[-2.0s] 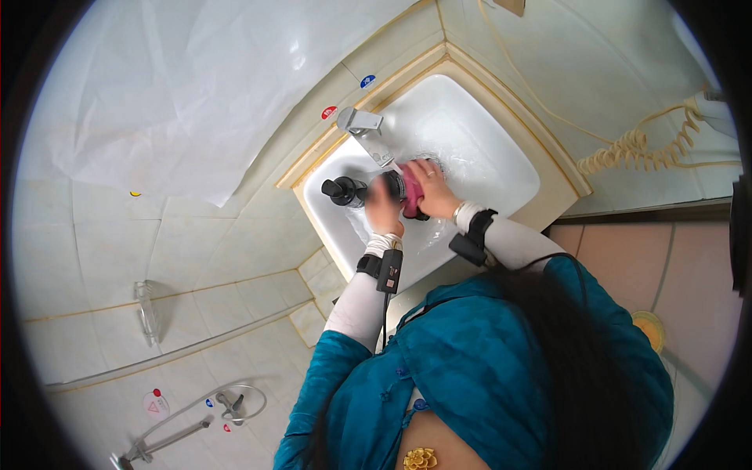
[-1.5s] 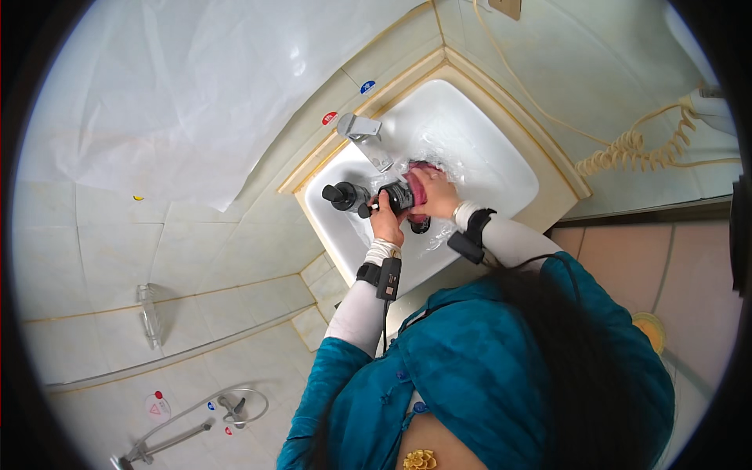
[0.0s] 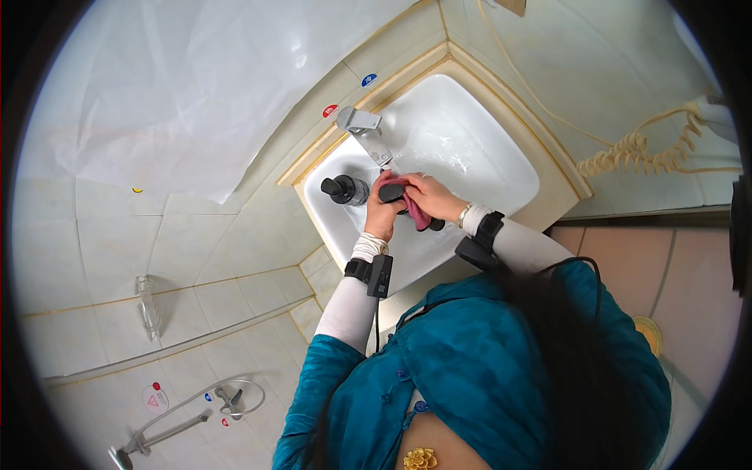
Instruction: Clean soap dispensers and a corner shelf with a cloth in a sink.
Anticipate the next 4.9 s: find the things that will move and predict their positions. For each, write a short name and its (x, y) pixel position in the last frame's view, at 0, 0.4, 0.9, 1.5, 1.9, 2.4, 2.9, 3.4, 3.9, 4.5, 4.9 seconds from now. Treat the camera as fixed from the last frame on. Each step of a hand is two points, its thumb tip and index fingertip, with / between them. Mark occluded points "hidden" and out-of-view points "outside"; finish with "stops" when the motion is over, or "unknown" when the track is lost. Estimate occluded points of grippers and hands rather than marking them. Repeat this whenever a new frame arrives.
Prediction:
black pump soap dispenser: (399, 197) (391, 200) (395, 169) (404, 189) (401, 192) (388, 188) (400, 185) (390, 188) (386, 192) (389, 182) (389, 183)
pink and dark gray cloth: (411, 204) (402, 194) (413, 183) (426, 188) (431, 192) (417, 192) (436, 207) (419, 196) (437, 207) (436, 208) (410, 183)
left hand: (408, 202)/(391, 171) (409, 195)/(395, 177) (412, 173)/(411, 163) (412, 191)/(389, 163) (420, 192)/(390, 165) (383, 175)/(386, 177) (389, 186)/(377, 176) (403, 187)/(380, 181) (399, 201)/(383, 188) (409, 183)/(388, 176) (408, 193)/(396, 172)
right hand: (409, 188)/(400, 181) (406, 189)/(397, 184) (412, 152)/(407, 153) (411, 169)/(401, 172) (399, 176)/(398, 179) (418, 171)/(416, 161) (425, 168)/(420, 177) (424, 201)/(415, 181) (393, 118)/(391, 110) (440, 206)/(434, 199) (405, 178)/(405, 169)

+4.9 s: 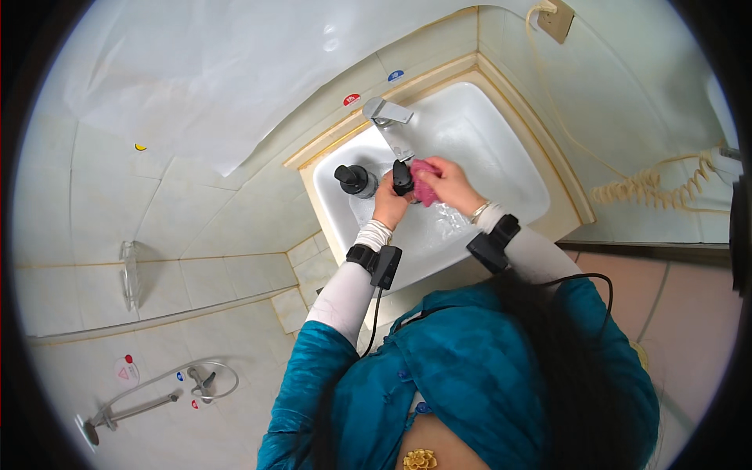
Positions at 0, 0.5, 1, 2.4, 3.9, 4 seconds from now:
black pump soap dispenser: (404, 180) (394, 196) (372, 211) stops
pink and dark gray cloth: (424, 183) (445, 200) (445, 200) (459, 189) (433, 202) (433, 202)
left hand: (418, 193)/(409, 171) (401, 201)/(392, 187) (376, 217)/(359, 202) (431, 200)/(429, 192) (449, 206)/(444, 192) (449, 209)/(444, 195)
right hand: (418, 178)/(419, 169) (433, 149)/(429, 124) (446, 158)/(432, 132) (467, 169)/(471, 163) (420, 187)/(419, 181) (420, 188)/(422, 183)

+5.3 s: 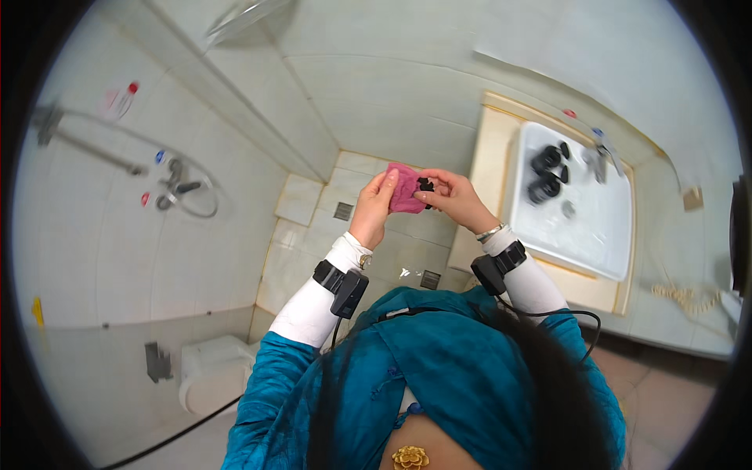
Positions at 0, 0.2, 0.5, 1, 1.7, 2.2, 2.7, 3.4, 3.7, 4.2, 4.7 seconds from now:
pink and dark gray cloth: (408, 189) (337, 200) (308, 178) (296, 87) (225, 17) (251, 15) (248, 18) (238, 25) (251, 27) stops
left hand: (394, 175)/(404, 172) (334, 187)/(336, 179) (315, 177)/(300, 159) (270, 83)/(282, 88) (222, 54)/(234, 52) (225, 49)/(232, 47) (230, 49)/(238, 48) (229, 46)/(236, 41) stops
right hand: (419, 198)/(418, 178) (345, 198)/(347, 180) (321, 156)/(322, 156) (297, 74)/(299, 80) (223, 21)/(217, 20) (251, 16)/(251, 19) (252, 26)/(257, 26) (245, 26)/(243, 31) (251, 15)/(248, 18) (250, 25)/(250, 20) (257, 20)/(254, 20)

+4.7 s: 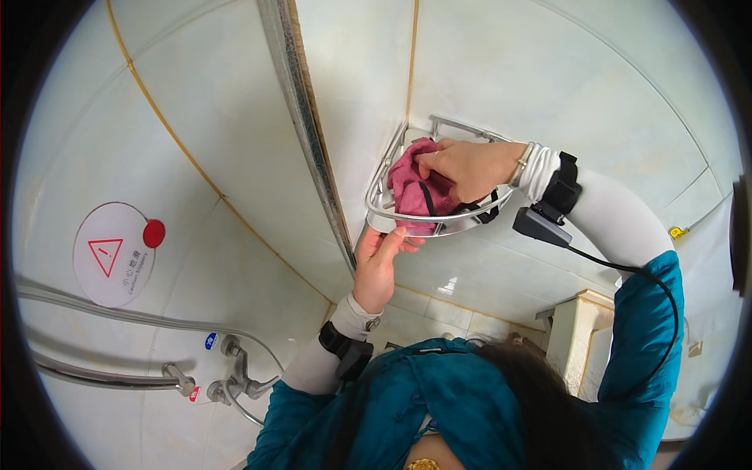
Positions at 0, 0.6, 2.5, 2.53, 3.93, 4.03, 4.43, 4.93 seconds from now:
pink and dark gray cloth: (418, 188) (405, 194) (398, 175) (402, 173) (417, 191) (408, 218) (408, 217) (426, 191)
left hand: (399, 229)/(407, 216) (398, 231)/(405, 223) (398, 226)/(408, 220) (399, 226)/(409, 220) (397, 231)/(410, 227) (395, 237)/(410, 233) (404, 264)/(410, 261) (432, 272)/(434, 235)
right hand: (454, 191)/(431, 173) (433, 199)/(398, 188) (404, 142)/(397, 136) (408, 136)/(400, 130) (445, 201)/(423, 200) (432, 214)/(408, 219) (443, 188)/(435, 178) (452, 206)/(430, 196)

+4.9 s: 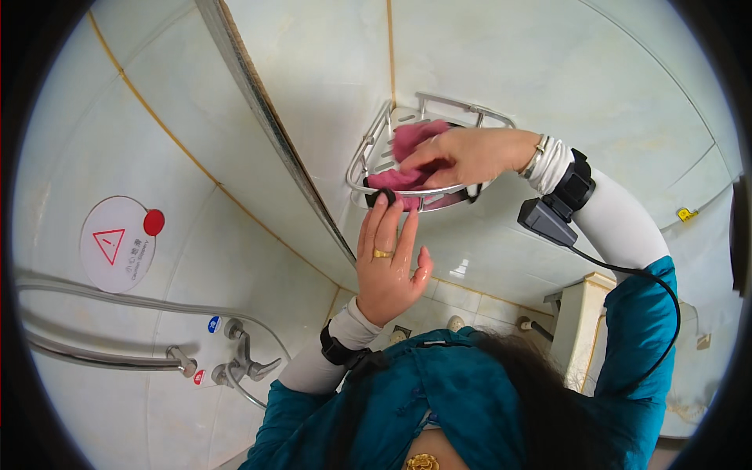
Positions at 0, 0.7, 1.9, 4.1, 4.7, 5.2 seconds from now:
pink and dark gray cloth: (409, 168) (393, 175) (467, 180) (498, 206) (479, 216) (481, 211)
left hand: (418, 250)/(415, 211) (403, 251)/(400, 218) (404, 241)/(404, 209) (400, 207)/(403, 189) (401, 208)/(398, 188) (398, 207)/(396, 185)
right hand: (435, 183)/(415, 174) (425, 185)/(399, 193) (478, 157)/(489, 146) (507, 194)/(497, 184) (449, 202)/(449, 197) (464, 188)/(460, 183)

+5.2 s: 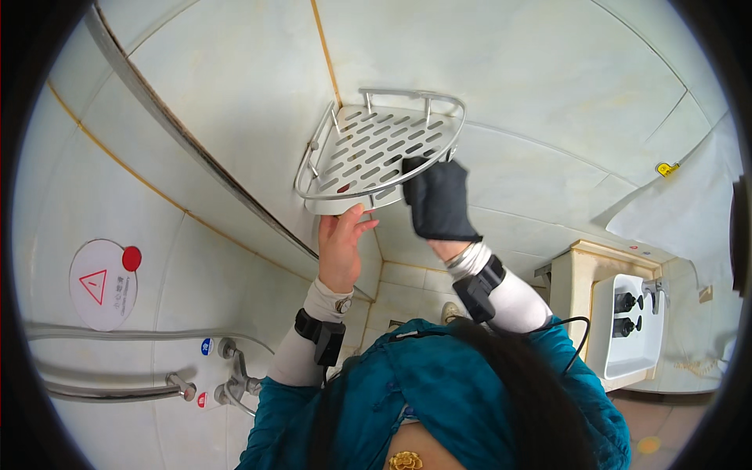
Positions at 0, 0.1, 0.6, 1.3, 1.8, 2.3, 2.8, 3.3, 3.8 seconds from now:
pink and dark gray cloth: (438, 197) (426, 215) (458, 176) (471, 158) (464, 169) (389, 256) (374, 224) (377, 238) (341, 225)
left hand: (354, 207)/(350, 185) (353, 206)/(349, 185) (349, 209)/(347, 188) (346, 211)/(344, 190) (353, 215)/(354, 193) (372, 236)/(383, 230) (341, 198)/(357, 183) (353, 229)/(352, 206) (372, 237)/(339, 209)
right hand: (417, 177)/(413, 172) (402, 199)/(397, 186) (441, 157)/(449, 150) (444, 151)/(445, 143) (442, 151)/(442, 142) (400, 234)/(388, 222) (420, 175)/(408, 187) (415, 178)/(409, 196) (411, 178)/(405, 197)

